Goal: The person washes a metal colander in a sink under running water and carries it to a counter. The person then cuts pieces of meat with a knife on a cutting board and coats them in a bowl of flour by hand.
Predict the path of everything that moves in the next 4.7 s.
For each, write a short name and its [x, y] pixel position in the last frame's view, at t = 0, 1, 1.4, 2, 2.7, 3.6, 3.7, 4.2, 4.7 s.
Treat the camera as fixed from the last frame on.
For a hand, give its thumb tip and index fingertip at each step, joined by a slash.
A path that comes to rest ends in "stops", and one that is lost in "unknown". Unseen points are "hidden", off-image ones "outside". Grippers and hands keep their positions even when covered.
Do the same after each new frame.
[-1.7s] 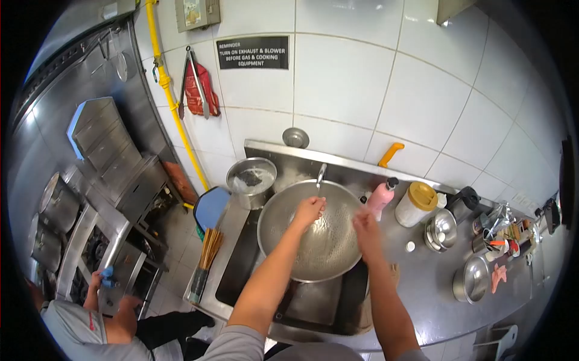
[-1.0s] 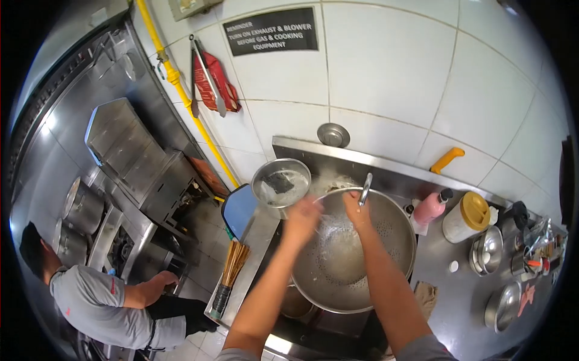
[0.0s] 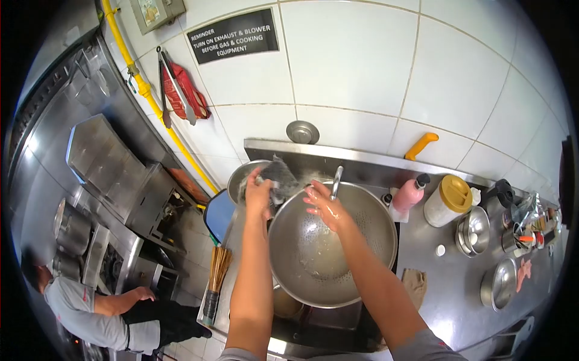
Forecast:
green scouring sponge: [279, 179] [323, 197] [297, 208] [292, 235] [358, 202] [295, 203] [285, 247] [304, 210] [348, 269]
left hand: [268, 181]/[258, 170] [274, 254]/[270, 245] [274, 252]/[272, 245] [271, 249]/[269, 242] [271, 242]/[270, 235] [272, 249]/[269, 243] [270, 247]/[268, 242] [271, 249]/[266, 240] [270, 247]/[264, 236]
right hand: [310, 191]/[315, 183] [311, 199]/[323, 191] [294, 214]/[299, 200] [295, 243]/[296, 230] [361, 206]/[363, 205] [290, 209]/[297, 191] [291, 258]/[285, 245] [311, 223]/[304, 213] [356, 273]/[348, 266]

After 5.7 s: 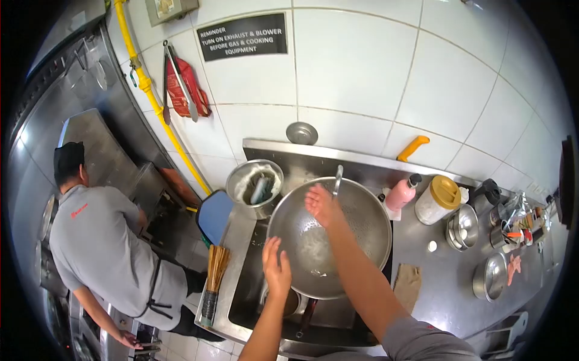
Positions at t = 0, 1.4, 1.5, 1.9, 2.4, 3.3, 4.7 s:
large metal colander: [329, 237] [336, 245] [336, 246] [341, 250] [321, 252] [318, 262] [341, 252]
left hand: [279, 251]/[274, 238] [342, 295]/[345, 289] [311, 291]/[310, 283] [272, 235]/[270, 224] [298, 201]/[297, 178] [279, 221]/[268, 200] [336, 291]/[338, 278]
right hand: [317, 184]/[310, 185] [389, 237]/[386, 231] [386, 230]/[386, 227] [400, 200]/[403, 203] [346, 250]/[343, 246] [301, 192]/[316, 193] [384, 207]/[376, 199]

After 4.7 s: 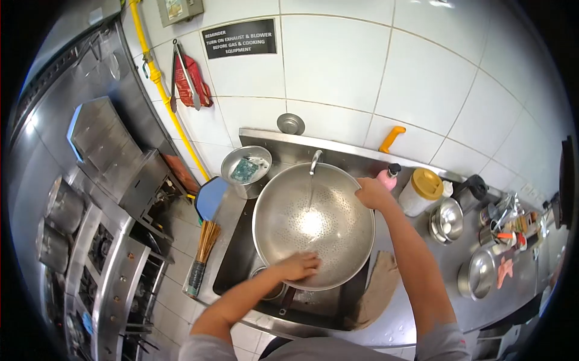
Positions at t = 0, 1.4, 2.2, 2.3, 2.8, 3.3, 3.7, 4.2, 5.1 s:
large metal colander: [313, 226] [309, 223] [306, 216] [305, 215] [304, 213] [305, 219] [282, 220] [274, 216] [275, 230]
left hand: [314, 270]/[317, 259] [351, 283]/[359, 264] [357, 278]/[364, 260] [347, 298]/[358, 287] [336, 233]/[325, 219] [260, 188]/[254, 175] [253, 194]/[258, 176] [239, 213]/[236, 193] [234, 204]/[234, 194]
right hand: [358, 190]/[352, 183] [358, 196]/[357, 188] [357, 197]/[356, 193] [355, 196]/[356, 192] [354, 191]/[354, 184] [335, 178]/[334, 171] [310, 184]/[318, 185] [303, 235]/[302, 234] [292, 183]/[299, 176]

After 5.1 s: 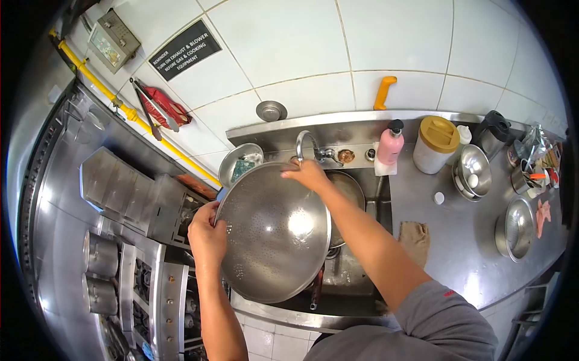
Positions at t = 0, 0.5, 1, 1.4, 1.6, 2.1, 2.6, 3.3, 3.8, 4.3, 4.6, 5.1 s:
large metal colander: [273, 232] [272, 220] [293, 229] [295, 227] [300, 220] [305, 219] [302, 216] [303, 217] [296, 223] [313, 236] [320, 245] [296, 224]
left hand: [218, 221]/[216, 211] [219, 254]/[214, 259] [248, 279]/[251, 285] [265, 285]/[264, 291] [276, 270]/[275, 262] [312, 248]/[319, 243] [298, 243]/[305, 236] [290, 275]/[292, 279] [253, 259]/[249, 249] [263, 265]/[265, 259] [312, 274]/[312, 271] [274, 249]/[278, 242]
right hand: [283, 175]/[291, 164] [330, 223]/[331, 218] [355, 195]/[351, 189] [355, 195]/[348, 187] [355, 191]/[349, 184] [360, 186]/[351, 172] [356, 185]/[347, 169] [356, 182]/[347, 167] [353, 183]/[345, 173] [363, 189]/[363, 180] [349, 231]/[323, 206] [357, 232]/[361, 238]

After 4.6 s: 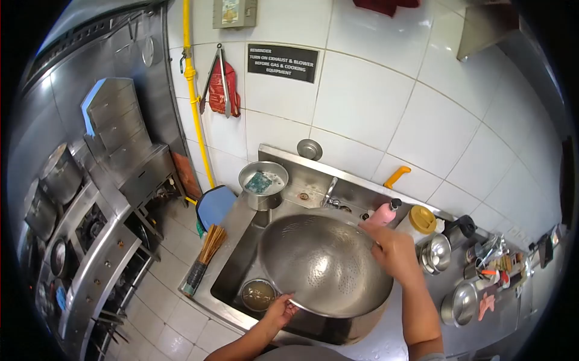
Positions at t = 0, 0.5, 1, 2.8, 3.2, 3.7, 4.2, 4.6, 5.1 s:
large metal colander: [326, 264] [306, 243] [326, 245] [369, 299] [376, 329] outside hidden hidden hidden
left hand: [291, 293]/[291, 291] [263, 261]/[268, 256] [275, 271]/[275, 267] [344, 209]/[344, 209] [348, 208]/[347, 208] unknown
right hand: [377, 247]/[366, 227] [363, 259]/[370, 261] [378, 226]/[384, 225] [422, 329]/[421, 340] outside unknown

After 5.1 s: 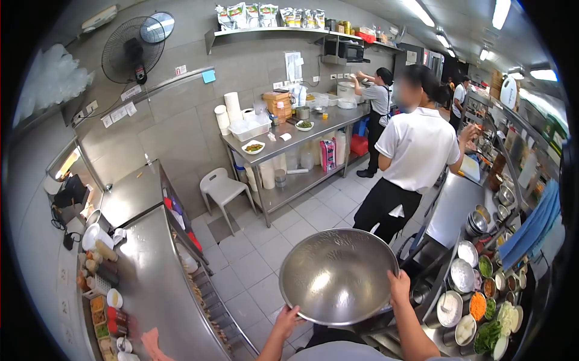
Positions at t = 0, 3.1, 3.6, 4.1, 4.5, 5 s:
large metal colander: [339, 276] hidden hidden [422, 142] [423, 141] [425, 134]

